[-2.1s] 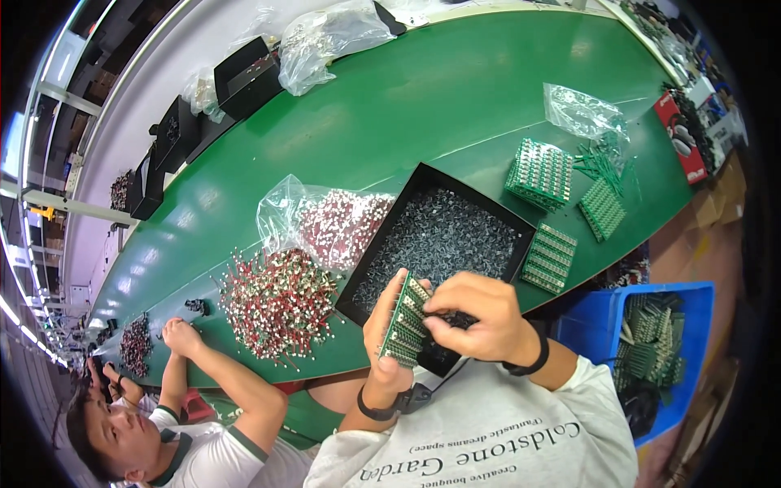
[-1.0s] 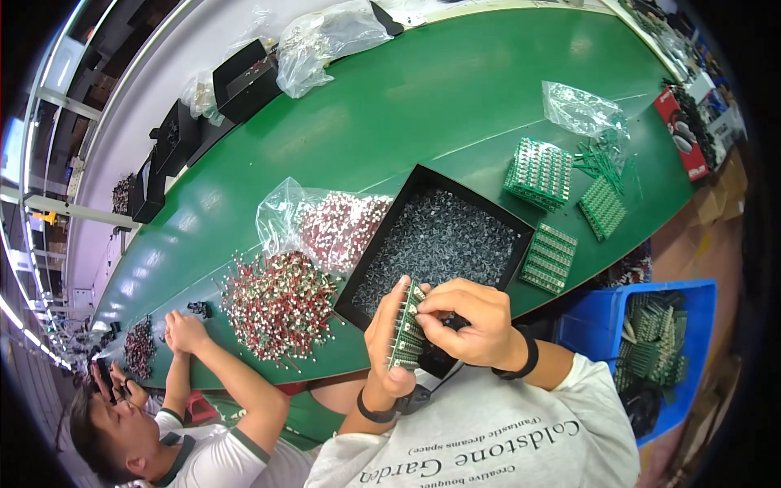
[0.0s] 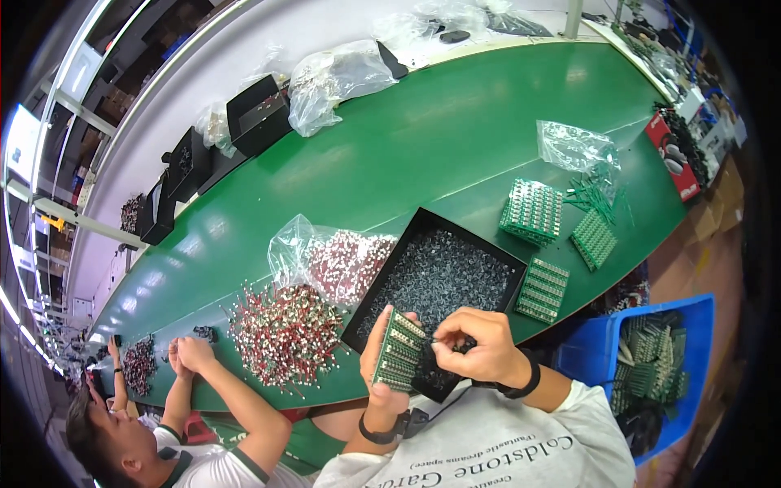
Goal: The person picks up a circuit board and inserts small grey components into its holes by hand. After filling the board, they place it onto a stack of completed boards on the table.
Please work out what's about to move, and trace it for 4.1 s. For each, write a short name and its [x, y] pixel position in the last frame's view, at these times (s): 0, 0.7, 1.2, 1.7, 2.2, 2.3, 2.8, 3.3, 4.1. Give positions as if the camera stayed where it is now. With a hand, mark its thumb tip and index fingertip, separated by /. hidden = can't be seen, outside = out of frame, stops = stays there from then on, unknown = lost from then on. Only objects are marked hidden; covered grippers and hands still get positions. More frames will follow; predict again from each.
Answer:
handful of small grey components: [463, 345] [448, 350] [447, 353] [458, 348] [452, 351] [444, 359] [465, 349] [442, 359] [449, 359]
left hand: [373, 386]/[390, 308] [371, 386]/[385, 305] [361, 385]/[379, 307] [370, 388]/[382, 307] [394, 385]/[401, 308] [403, 385]/[406, 309] [375, 383]/[390, 307] [389, 405]/[398, 309] [391, 410]/[389, 309]
right hand: [433, 348]/[437, 337] [424, 352]/[426, 344] [428, 353]/[433, 346] [432, 349]/[439, 338] [424, 352]/[427, 336] [419, 354]/[418, 343] [437, 349]/[442, 341] [415, 357]/[417, 348] [421, 361]/[427, 352]

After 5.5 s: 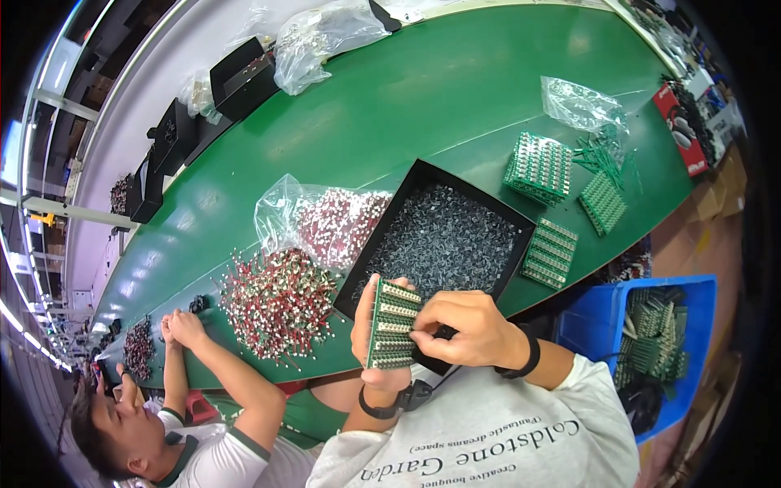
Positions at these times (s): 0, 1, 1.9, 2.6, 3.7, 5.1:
green circuit board: [393, 325] [389, 325] [409, 326] [400, 324] [407, 325] [400, 322]
handful of small grey components: [444, 332] [440, 335] [442, 352] [456, 348] [449, 349] [441, 348]
left hand: [362, 388]/[369, 274] [347, 386]/[363, 275] [400, 382]/[394, 276] [366, 381]/[385, 273] [384, 382]/[393, 274] [370, 387]/[376, 274]
right hand: [419, 334]/[425, 325] [424, 332]/[426, 325] [413, 350]/[417, 343] [423, 350]/[430, 342] [421, 350]/[422, 341] [419, 343]/[420, 337]

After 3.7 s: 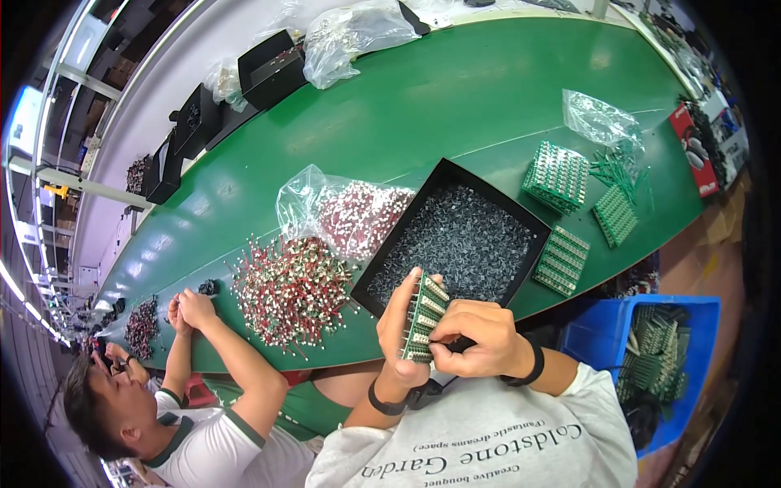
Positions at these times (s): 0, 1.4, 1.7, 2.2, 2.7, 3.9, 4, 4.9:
green circuit board: [422, 317] [415, 314] stops
handful of small grey components: [460, 344] [453, 342] [448, 345] [461, 333] [457, 343] [462, 339] [453, 348] [448, 355]
left hand: [397, 370]/[410, 267] [382, 375]/[393, 267] [368, 375]/[385, 266] [361, 372]/[380, 266] [371, 377]/[389, 263] [362, 363]/[380, 266] stops
right hand: [433, 344]/[435, 334] [432, 337]/[434, 330] [431, 342]/[433, 333] [441, 333]/[447, 324] [434, 341]/[436, 326] [433, 344]/[436, 334] [430, 345]/[431, 335] [428, 354]/[427, 350]

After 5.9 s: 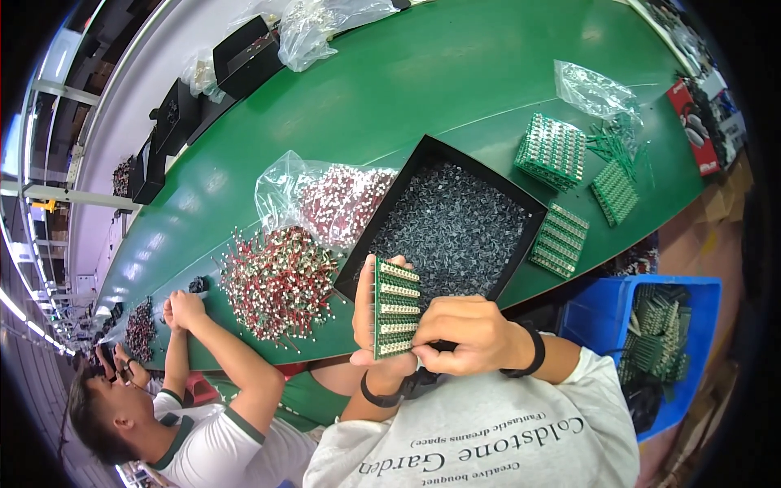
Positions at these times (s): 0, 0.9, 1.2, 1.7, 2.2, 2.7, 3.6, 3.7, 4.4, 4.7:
green circuit board: [397, 309] [393, 310] [407, 308] [429, 297] [416, 293] [406, 290] [452, 275] [449, 277] [452, 275] [457, 274]
left hand: [346, 364]/[362, 255] [335, 365]/[361, 256] [425, 363]/[386, 255] [421, 340]/[372, 242] [429, 300]/[417, 257] [420, 301]/[405, 260] [452, 292]/[442, 245] [452, 292]/[441, 244] [460, 291]/[447, 246] [462, 294]/[450, 246]
right hand: [422, 344]/[423, 339] [436, 347]/[441, 344] [449, 321]/[448, 276] [466, 297]/[447, 265] [449, 272]/[438, 260] [447, 278]/[441, 267] [477, 252]/[475, 249] [474, 251]/[472, 248] [463, 261]/[463, 258] [468, 264]/[465, 260]

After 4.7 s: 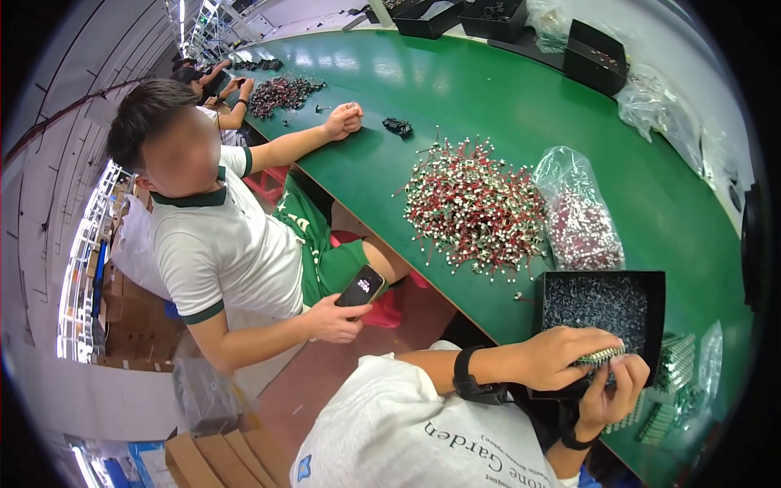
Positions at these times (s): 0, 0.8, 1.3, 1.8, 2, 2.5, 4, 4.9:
green circuit board: [598, 357] [600, 358] [576, 340] [573, 337] [568, 334] [569, 332] [567, 335] [565, 338]
left hand: [581, 371]/[618, 340] [578, 372]/[618, 342] [571, 351]/[598, 322] [570, 349]/[589, 309] [568, 346]/[587, 309] stops
right hand: [608, 361]/[616, 357] [604, 362]/[610, 360] [593, 356]/[607, 354] [614, 346]/[626, 343] [603, 345]/[617, 339] [592, 351]/[608, 345] [570, 361]/[586, 350] [599, 347]/[612, 345]

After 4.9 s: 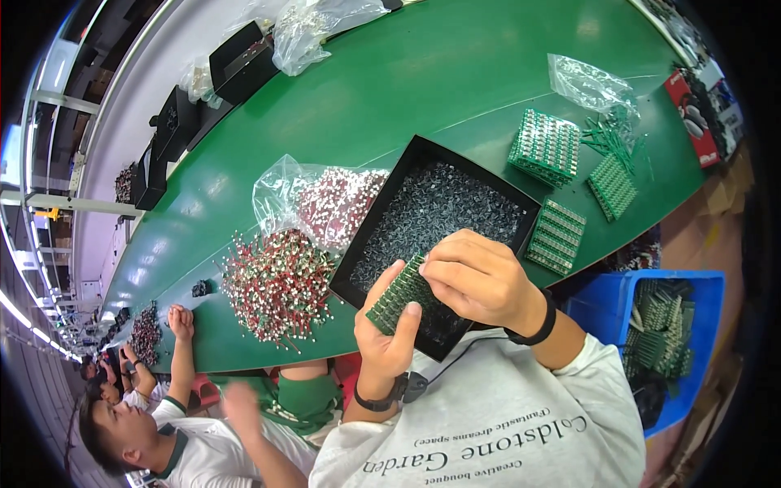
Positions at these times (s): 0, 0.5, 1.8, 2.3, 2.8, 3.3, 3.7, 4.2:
green circuit board: [404, 299] [394, 292] [409, 317] [405, 318] [409, 317] [410, 314] [412, 309] [411, 308]
left hand: [412, 304]/[394, 265] [399, 295]/[382, 259] [370, 316]/[405, 260] [371, 313]/[403, 259] [385, 314]/[410, 260] [385, 311]/[413, 258] [377, 310]/[411, 257] [385, 312]/[416, 259]
right hand: [433, 272]/[431, 266] [443, 269]/[444, 269] [435, 291]/[432, 284] [420, 299]/[416, 290] [427, 292]/[423, 289] [425, 299]/[420, 298] [438, 283]/[437, 283] [434, 294]/[432, 293]

